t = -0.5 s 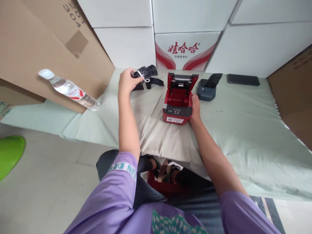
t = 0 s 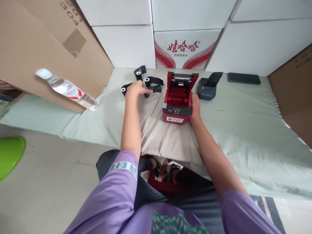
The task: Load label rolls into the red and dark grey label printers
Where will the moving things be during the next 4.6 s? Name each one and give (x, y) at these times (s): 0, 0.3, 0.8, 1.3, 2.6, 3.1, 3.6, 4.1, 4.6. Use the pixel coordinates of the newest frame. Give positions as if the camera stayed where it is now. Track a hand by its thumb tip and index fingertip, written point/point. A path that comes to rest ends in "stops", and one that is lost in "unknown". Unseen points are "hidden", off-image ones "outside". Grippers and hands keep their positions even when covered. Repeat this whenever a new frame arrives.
black label roll with white core: (149, 81) (150, 81) (144, 59) (185, 94) (177, 105) (180, 104) (182, 103) (182, 104) (182, 106)
red label printer: (178, 105) (178, 105) (178, 105) (178, 105) (178, 105) (180, 109) (180, 110) (180, 110) (183, 111)
left hand: (152, 92)/(145, 87) (150, 79)/(150, 83) (146, 64)/(139, 67) (189, 99)/(190, 91) (182, 104)/(179, 104) (177, 102)/(177, 106) (182, 98)/(184, 102) (173, 104)/(176, 106) (177, 107)/(176, 108)

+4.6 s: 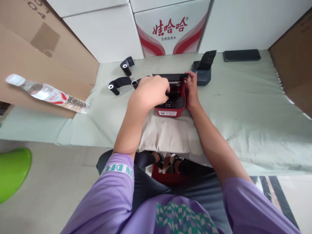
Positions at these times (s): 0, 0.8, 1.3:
left hand: (168, 97)/(168, 98) (160, 92)/(163, 82) (161, 90)/(163, 80)
right hand: (187, 79)/(179, 71) (179, 85)/(178, 76) (179, 88)/(181, 79)

